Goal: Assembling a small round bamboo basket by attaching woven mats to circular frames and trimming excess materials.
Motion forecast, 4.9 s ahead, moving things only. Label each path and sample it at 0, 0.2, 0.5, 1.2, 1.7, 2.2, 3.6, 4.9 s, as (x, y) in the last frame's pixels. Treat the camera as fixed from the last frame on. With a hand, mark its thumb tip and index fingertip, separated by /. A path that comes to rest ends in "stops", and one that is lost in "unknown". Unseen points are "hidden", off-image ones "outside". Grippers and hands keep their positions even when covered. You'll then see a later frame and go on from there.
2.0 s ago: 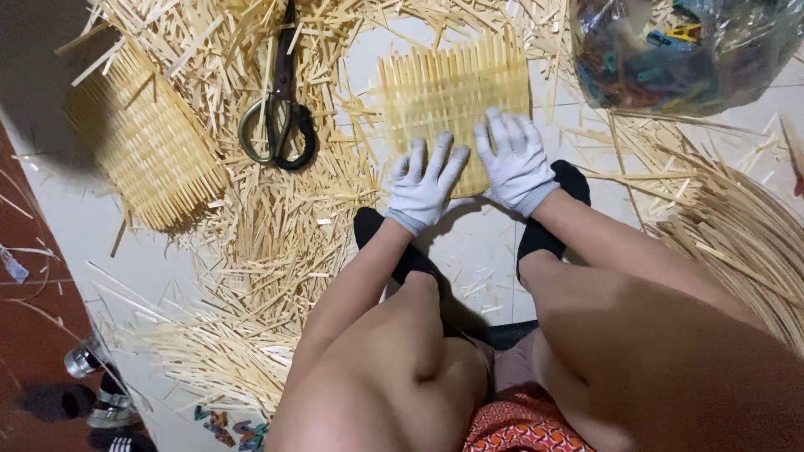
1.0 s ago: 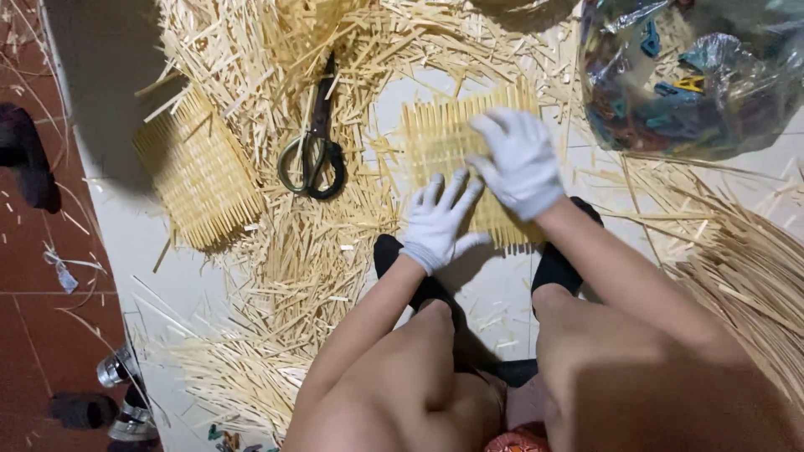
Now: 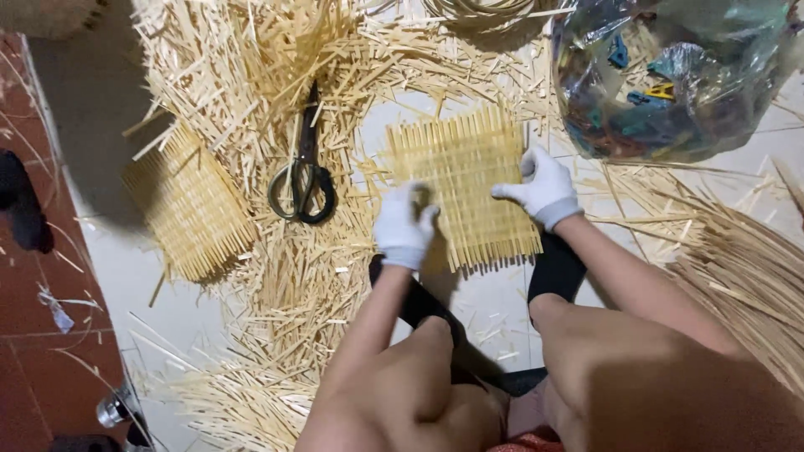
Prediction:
round bamboo hoop: hidden hidden hidden outside outside outside (462, 187) (461, 186)
left hand: (434, 213)/(420, 191) (436, 219)/(447, 189) (439, 217)/(447, 191) (433, 219)/(442, 193) (436, 221)/(442, 192) (440, 219)/(444, 189) (406, 200)/(396, 178) (410, 199)/(398, 168)
right hand: (492, 194)/(520, 176) (486, 178)/(508, 155) (466, 31)/outside outside outside (565, 66)/(561, 54) (510, 165)/(510, 148) (506, 162)/(505, 139)

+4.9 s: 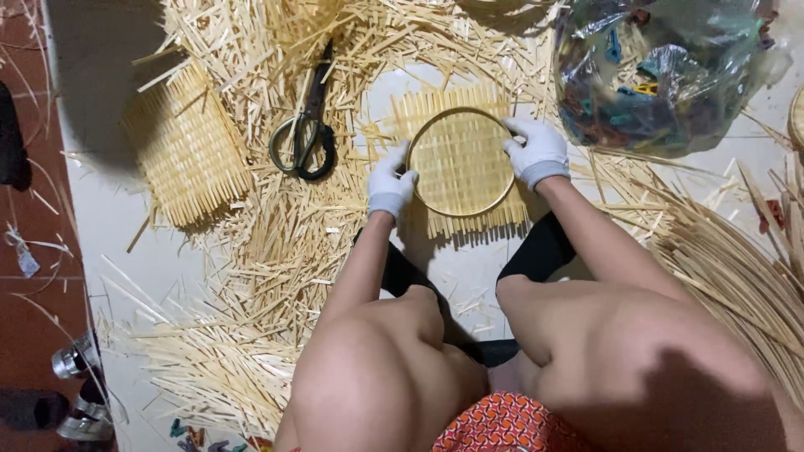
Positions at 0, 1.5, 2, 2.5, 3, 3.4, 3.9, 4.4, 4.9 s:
woven bamboo mat: (457, 163) (475, 181) (471, 181) (475, 192) (478, 194) (474, 192) (472, 193) (473, 207) (477, 200)
round bamboo hoop: (461, 162) (476, 182) (471, 180) (474, 185) (476, 188) (473, 187) (473, 188) (473, 200) (477, 197)
left hand: (411, 172)/(403, 140) (454, 147)/(467, 127) (453, 150)/(474, 121) (461, 147)/(473, 129) (465, 150)/(468, 133) (467, 130)/(466, 131) (438, 172)/(437, 154) (436, 174)/(438, 163) (467, 225)/(471, 221)
right hand: (505, 141)/(505, 120) (499, 141)/(491, 129) (501, 143)/(484, 127) (481, 139)/(486, 130) (479, 129)/(486, 135) (475, 124)/(478, 136) (469, 130)/(466, 122) (442, 155)/(449, 159) (426, 169)/(430, 158)

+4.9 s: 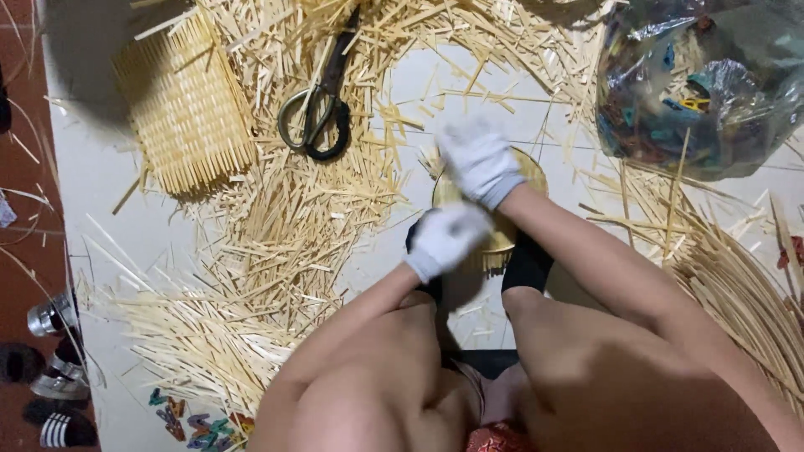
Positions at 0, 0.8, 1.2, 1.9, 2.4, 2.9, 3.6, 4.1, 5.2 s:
woven bamboo mat: (487, 201) (494, 183) (491, 195) (486, 209) (483, 206) (486, 198) (489, 199) (483, 132) (493, 138)
round bamboo hoop: (489, 198) (503, 184) (490, 203) (486, 207) (484, 204) (488, 196) (489, 201) (483, 132) (491, 149)
left hand: (473, 226)/(477, 221) (454, 192)/(452, 200) (471, 157)/(464, 158) (470, 154)/(478, 144) (471, 148)/(474, 146) (452, 169)/(454, 155) (419, 184)/(411, 175) (434, 162)/(422, 136) (453, 155)/(458, 137)
right hand: (439, 161)/(444, 149) (507, 112)/(515, 135) (533, 186)/(538, 174) (488, 156)/(486, 143) (484, 144)/(488, 150) (475, 144)/(482, 149) (528, 144)/(526, 128) (536, 165)/(547, 144) (522, 140)/(524, 132)

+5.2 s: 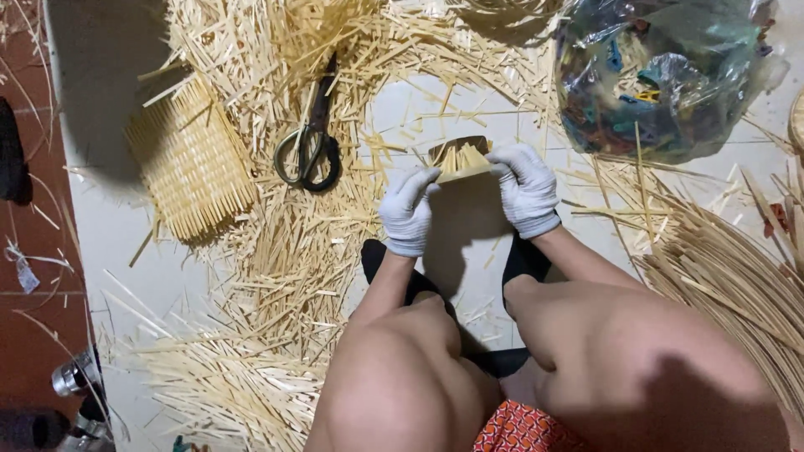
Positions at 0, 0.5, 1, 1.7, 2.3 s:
woven bamboo mat: (462, 166) (464, 171) (468, 171) (466, 149) (458, 139)
wooden mold with block handle: (459, 146) (461, 155) (460, 173) (456, 147) (447, 133)
left hand: (432, 186)/(432, 170) (432, 223)/(438, 207) (423, 251)/(424, 236) (424, 258)/(429, 243) (414, 235)/(418, 225)
right hand: (489, 165)/(490, 157) (492, 209)/(493, 197) (461, 202)/(436, 158) (447, 178)/(450, 124) (435, 163)/(447, 104)

